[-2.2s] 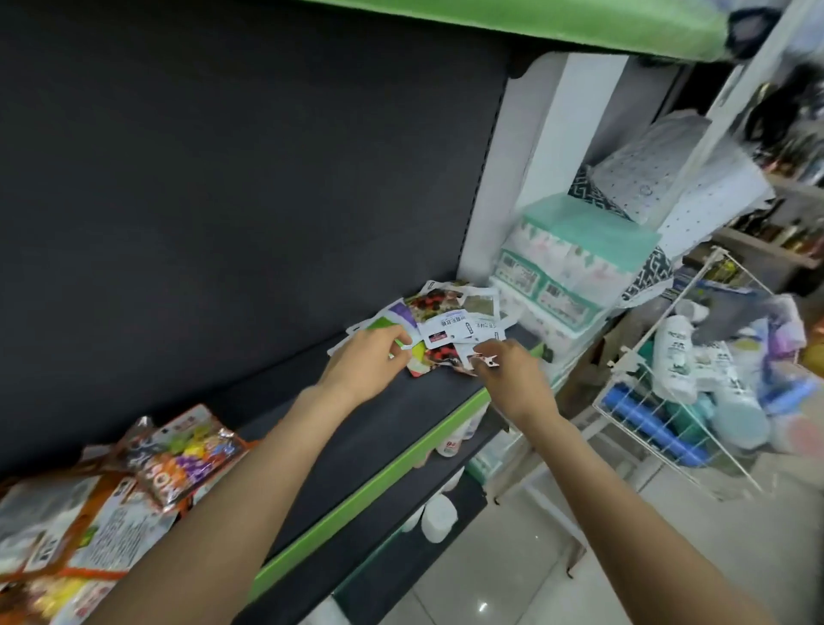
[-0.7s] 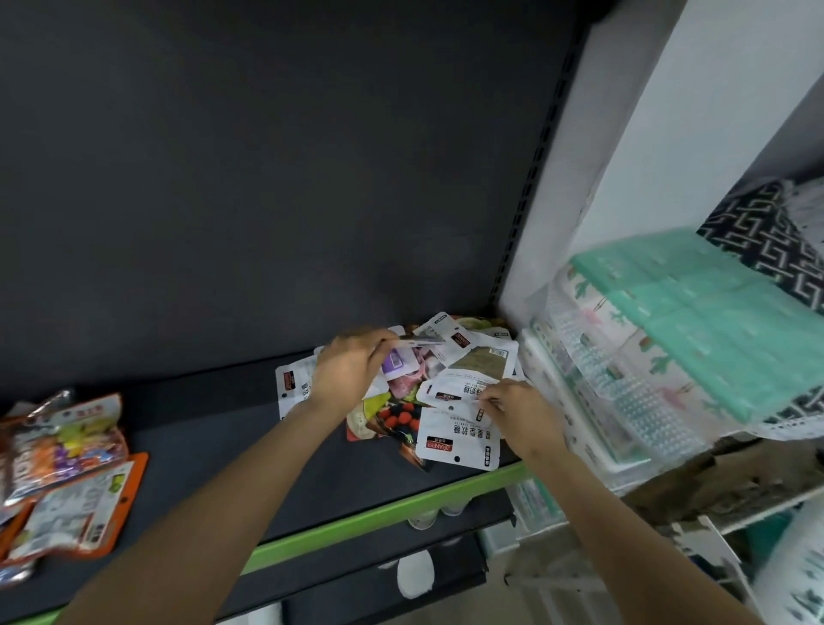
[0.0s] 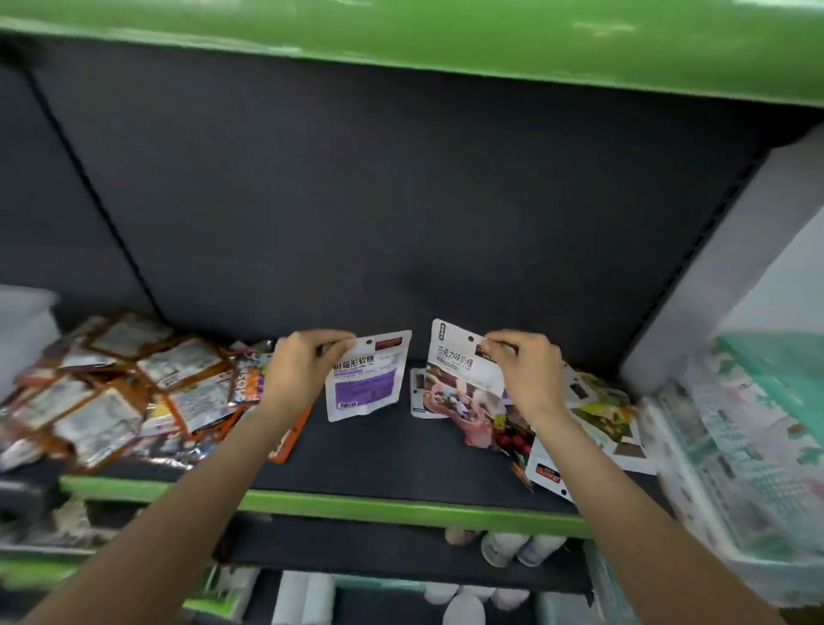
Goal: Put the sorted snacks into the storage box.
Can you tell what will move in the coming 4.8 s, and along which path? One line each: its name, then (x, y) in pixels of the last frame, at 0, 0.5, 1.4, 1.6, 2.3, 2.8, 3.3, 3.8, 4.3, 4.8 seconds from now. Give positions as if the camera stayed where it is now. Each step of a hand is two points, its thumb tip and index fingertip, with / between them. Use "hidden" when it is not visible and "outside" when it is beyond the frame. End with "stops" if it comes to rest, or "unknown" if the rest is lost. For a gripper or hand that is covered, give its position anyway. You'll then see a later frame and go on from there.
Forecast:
white candy pouch with purple label: (367, 376) outside outside outside outside outside outside hidden hidden hidden
white and pink chocolate candy pouch: (463, 383) (126, 406) outside outside outside outside outside outside stops
left hand: (349, 340)/(352, 339) outside outside outside outside outside outside outside outside (175, 419)/(200, 414)
right hand: (487, 340)/(481, 335) (113, 347)/(106, 352) outside outside outside outside outside outside outside (212, 490)/(255, 476)

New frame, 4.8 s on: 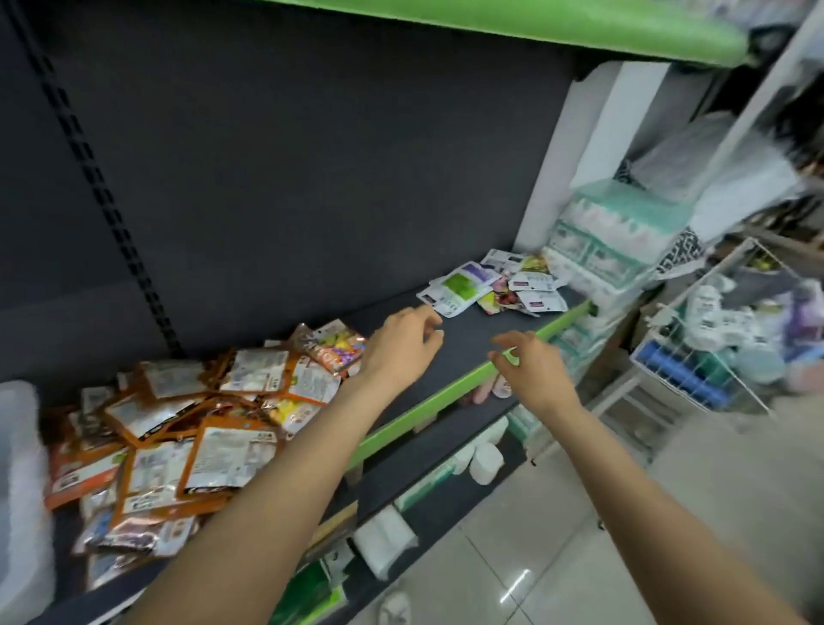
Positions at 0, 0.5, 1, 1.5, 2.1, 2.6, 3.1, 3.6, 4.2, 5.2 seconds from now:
white candy pouch with purple label: hidden hidden (500, 306) (500, 306) (510, 299) (496, 241) (431, 290) (171, 555) hidden hidden
white candy pouch with green label: hidden (531, 278) (531, 278) (531, 278) (543, 265) (542, 247) (467, 271) (265, 451) outside hidden
left hand: (438, 327)/(439, 322) (498, 259)/(499, 257) (502, 280)/(489, 268) (504, 303)/(480, 282) (504, 292)/(507, 292) (489, 231)/(497, 228) (413, 276)/(426, 272) (50, 569)/(75, 560) unknown
right hand: (490, 350)/(491, 337) (549, 274)/(548, 269) (544, 270)/(540, 261) (535, 290)/(527, 274) (556, 267)/(558, 275) (540, 220)/(532, 223) (458, 238)/(451, 242) (239, 371)/(226, 382) unknown

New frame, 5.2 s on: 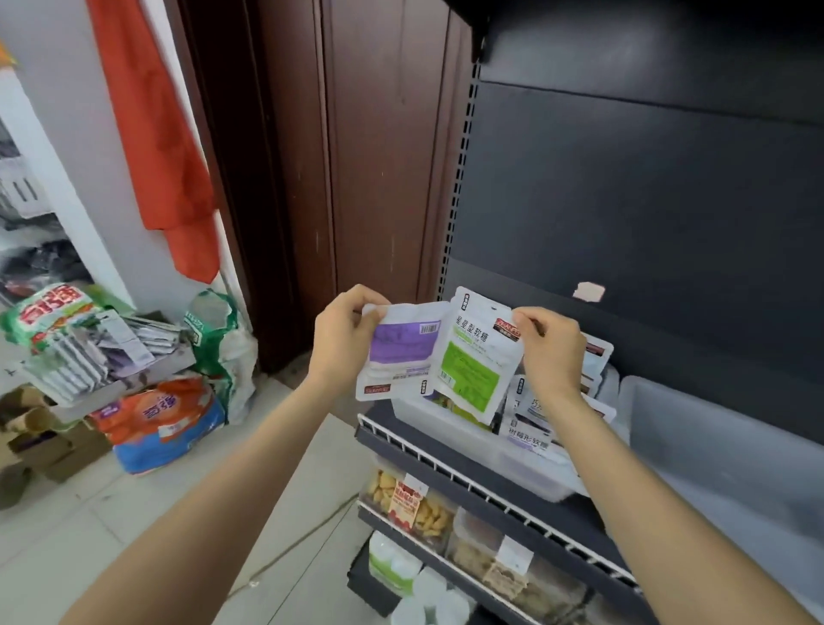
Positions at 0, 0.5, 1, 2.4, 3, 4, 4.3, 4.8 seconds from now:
white candy pouch with purple label: (402, 350) (404, 316) (458, 377) hidden hidden hidden hidden hidden
white candy pouch with green label: (476, 357) (456, 376) (483, 402) hidden hidden hidden hidden hidden
left hand: (376, 305)/(388, 309) (391, 278)/(397, 282) (448, 345)/(460, 330) outside unknown
right hand: (521, 314)/(511, 314) (486, 340)/(480, 323) (531, 370)/(544, 373) outside unknown

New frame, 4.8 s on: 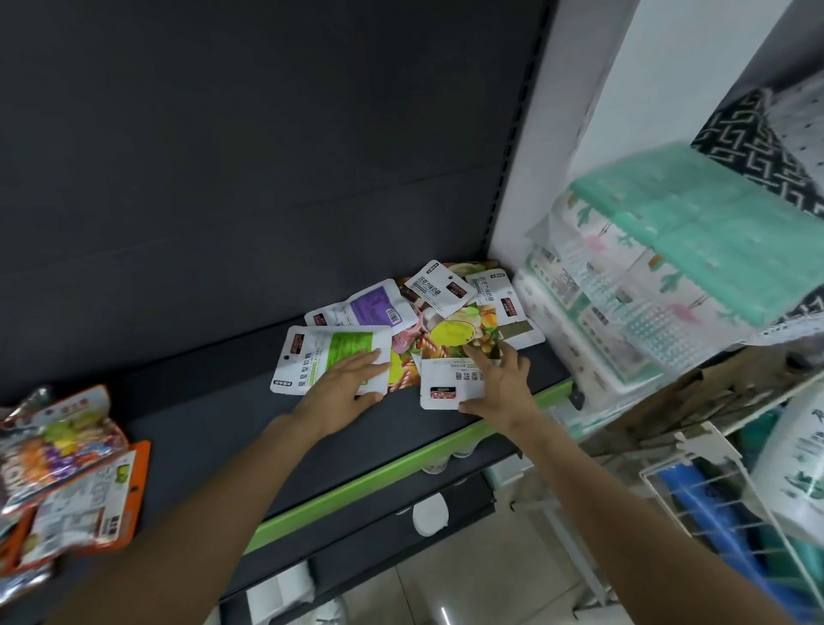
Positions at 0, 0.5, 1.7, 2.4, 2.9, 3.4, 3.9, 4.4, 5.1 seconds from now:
white candy pouch with green label: (331, 360) (332, 364) (314, 418) (144, 453) outside hidden hidden hidden hidden
white candy pouch with green label: (453, 374) (425, 372) (431, 360) (274, 423) outside hidden hidden hidden hidden
left hand: (379, 391)/(387, 356) (355, 390)/(361, 360) (266, 367)/(293, 346) (94, 410)/(118, 406) unknown
right hand: (460, 405)/(467, 342) (420, 397)/(413, 365) (422, 404)/(417, 396) (290, 329)/(284, 336) outside unknown

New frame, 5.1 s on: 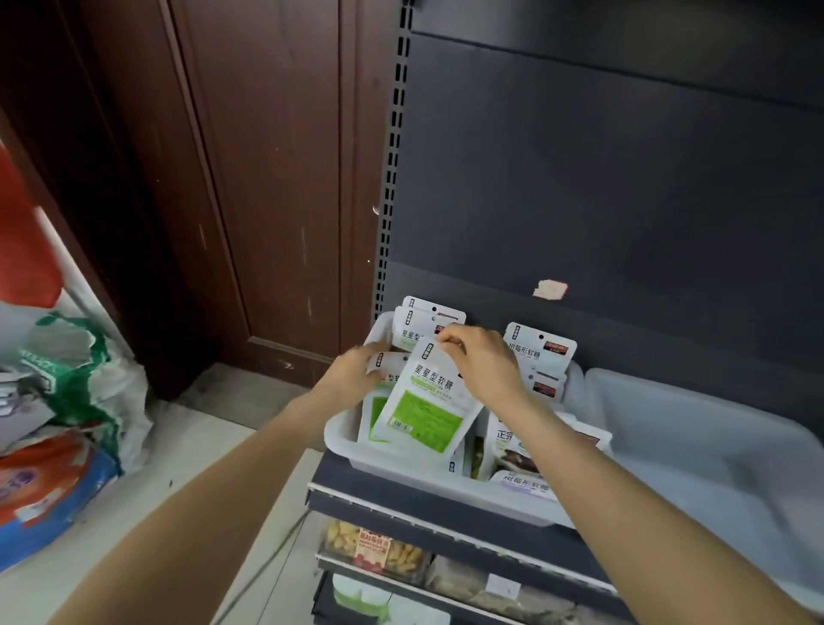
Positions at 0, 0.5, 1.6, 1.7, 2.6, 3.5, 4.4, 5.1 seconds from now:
white candy pouch with green label: (382, 402) (400, 421) hidden hidden hidden hidden hidden hidden
white candy pouch with green label: (430, 405) (424, 427) stops
left hand: (378, 375)/(388, 349) (396, 373)/(398, 352) outside outside outside outside outside outside
right hand: (443, 338)/(435, 336) (456, 379)/(449, 347) outside outside outside outside outside outside

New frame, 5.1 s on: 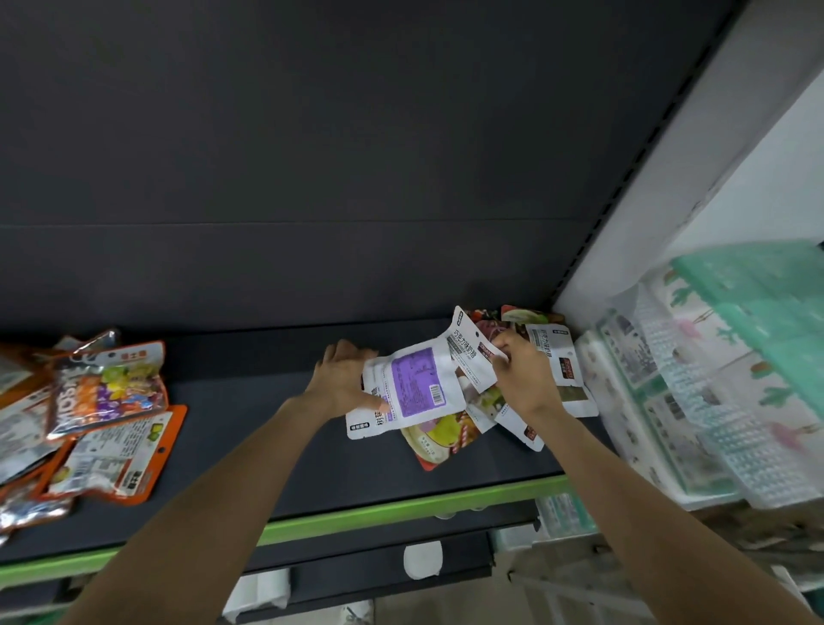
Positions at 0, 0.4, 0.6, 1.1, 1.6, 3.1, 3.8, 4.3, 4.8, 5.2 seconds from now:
white candy pouch with purple label: (407, 387) (359, 373) (278, 352) outside hidden hidden outside outside hidden hidden
white and pink chocolate candy pouch: (470, 352) (440, 350) (389, 351) outside outside outside outside outside outside outside
left hand: (385, 405)/(379, 354) (330, 342)/(328, 324) (265, 334)/(262, 323) outside unknown
right hand: (501, 354)/(490, 352) (474, 330)/(463, 324) (410, 322)/(404, 315) outside outside unknown

